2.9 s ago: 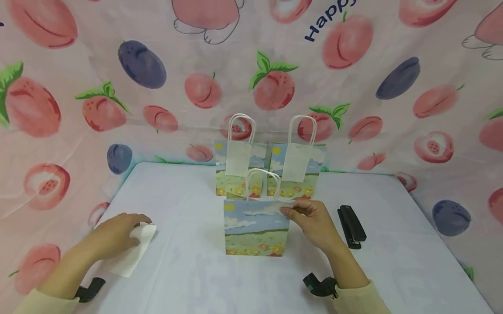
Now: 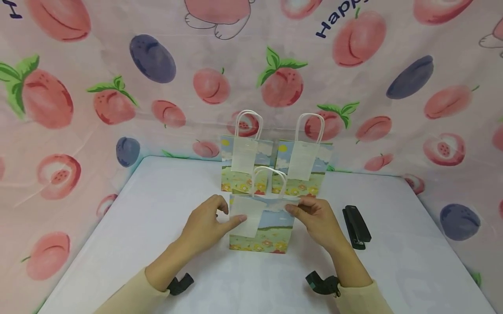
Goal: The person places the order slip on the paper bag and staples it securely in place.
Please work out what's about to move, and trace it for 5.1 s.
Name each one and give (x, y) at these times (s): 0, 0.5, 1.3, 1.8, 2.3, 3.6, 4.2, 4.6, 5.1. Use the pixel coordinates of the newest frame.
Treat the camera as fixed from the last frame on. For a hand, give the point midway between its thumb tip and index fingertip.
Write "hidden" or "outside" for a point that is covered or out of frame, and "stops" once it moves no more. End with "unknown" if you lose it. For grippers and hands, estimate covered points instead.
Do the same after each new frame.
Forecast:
white paper order slip: (248, 216) (258, 219) (259, 218) (261, 217) (265, 216) (260, 213) stops
left hand: (238, 217) (253, 205) (257, 207) (257, 199) (260, 201) (253, 201) stops
right hand: (286, 205) (286, 207) (280, 205) (280, 199) (281, 201) (295, 200) (342, 192) (358, 203) (359, 214)

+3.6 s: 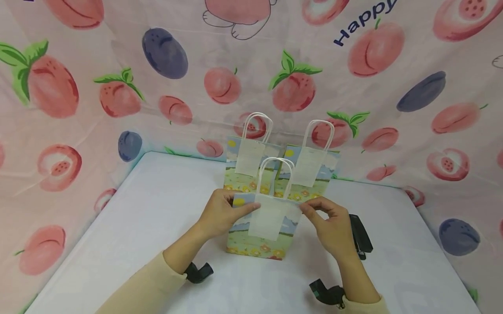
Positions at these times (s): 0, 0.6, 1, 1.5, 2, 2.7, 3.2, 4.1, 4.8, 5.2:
black stapler: (360, 235) (360, 235) (360, 235) (358, 235) (349, 232) (342, 201) (324, 208) (280, 200) (274, 191) (272, 192)
right hand: (303, 206) (348, 200) (362, 212) (362, 223) (347, 222) (343, 199) (323, 206) (285, 199) (284, 180) (276, 189)

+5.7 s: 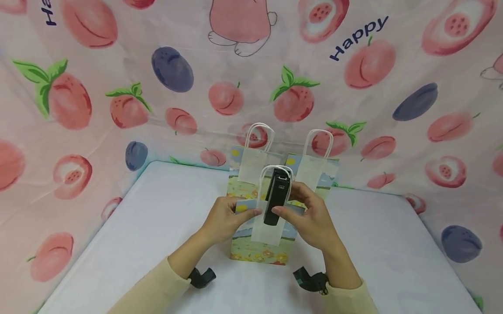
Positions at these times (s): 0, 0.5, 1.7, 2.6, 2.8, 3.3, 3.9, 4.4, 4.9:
left hand: (262, 210) (263, 209) (274, 213) stops
right hand: (278, 197) (277, 196) (278, 198) (271, 204) stops

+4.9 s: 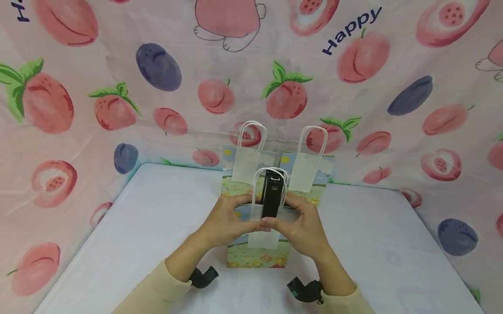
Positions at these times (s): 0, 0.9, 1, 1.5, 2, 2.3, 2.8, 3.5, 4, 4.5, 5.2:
white paper order slip: (264, 227) (263, 228) (262, 228) (260, 224) (260, 223) (261, 223) (256, 216) stops
landscape-print paper bag with white handles: (261, 235) (259, 237) (257, 236) (254, 234) (254, 233) (255, 233) (250, 225) (249, 229) stops
black stapler: (272, 197) (279, 199) (280, 199) (279, 196) (287, 196) (305, 192) (343, 177) (355, 193) (354, 203) (357, 211) (351, 220)
left hand: (270, 214) (262, 211) (261, 210) (260, 203) (261, 204) (261, 204) (254, 199) (252, 202) stops
right hand: (264, 209) (274, 206) (274, 203) (275, 201) (285, 196) (300, 191) (345, 172) (360, 184) (352, 193) (353, 199) (350, 209)

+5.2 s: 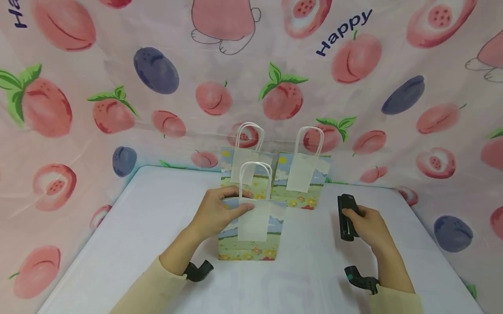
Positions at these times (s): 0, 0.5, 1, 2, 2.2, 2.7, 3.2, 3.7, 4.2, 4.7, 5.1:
black stapler: (348, 217) (347, 221) (346, 225) (344, 231) stops
left hand: (254, 203) (254, 203) (253, 203) (253, 203) (252, 203) (251, 199) (238, 198) (227, 223) (230, 239) stops
right hand: (347, 207) (348, 211) (349, 214) (347, 221) (347, 221) (346, 214) (329, 210) (295, 234) (283, 240) (278, 241) (273, 244)

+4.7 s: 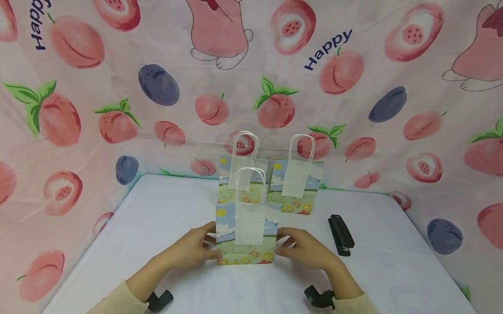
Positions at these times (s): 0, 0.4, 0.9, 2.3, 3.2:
white paper order slip: (250, 224) (248, 222) (239, 213) (188, 181) (186, 179)
landscape-print paper bag with white handles: (247, 233) (245, 232) (235, 225) (187, 191) (185, 188)
left hand: (228, 241) (225, 238) (213, 227) (174, 186) (169, 192)
right hand: (273, 243) (268, 246) (258, 238) (207, 205) (207, 199)

